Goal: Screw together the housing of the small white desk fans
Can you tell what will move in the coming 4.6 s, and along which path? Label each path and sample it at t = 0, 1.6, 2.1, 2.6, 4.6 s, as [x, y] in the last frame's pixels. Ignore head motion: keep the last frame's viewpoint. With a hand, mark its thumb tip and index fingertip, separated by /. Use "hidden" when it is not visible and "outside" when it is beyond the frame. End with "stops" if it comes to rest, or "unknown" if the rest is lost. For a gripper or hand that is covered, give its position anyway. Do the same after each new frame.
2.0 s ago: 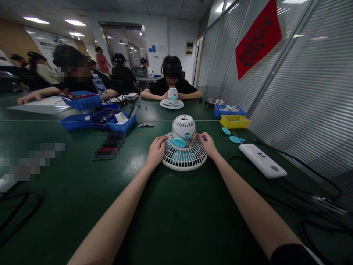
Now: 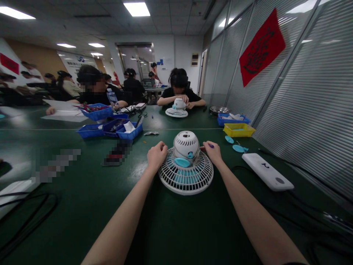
small white desk fan with teal blades: [186, 164] [186, 171] stops
purple-handled screwdriver: [210, 146] [208, 143] [208, 134] [211, 138] [209, 149]
small white plastic fan joint: hidden [184, 134] [181, 135] [179, 136] [184, 119]
small teal knob: hidden hidden [195, 131] [184, 126] [184, 126]
left hand: [164, 147]/[167, 151] [188, 141]/[184, 141] unknown
right hand: [203, 143]/[204, 150] [196, 142]/[197, 145] [199, 132]/[199, 132] [203, 136]/[202, 135] [204, 148]/[201, 149]

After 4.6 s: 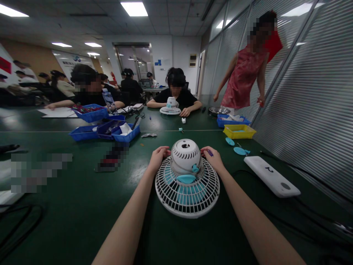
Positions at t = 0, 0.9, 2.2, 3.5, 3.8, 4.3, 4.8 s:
purple-handled screwdriver: [209, 152] [209, 152] [209, 153] [213, 127] [210, 112] [199, 118] [202, 117]
right hand: [204, 151]/[201, 152] [204, 151]/[201, 153] [205, 152]/[201, 153] [197, 125]/[193, 127] [192, 117]/[194, 123] [186, 126]/[189, 131] [188, 124]/[192, 131]

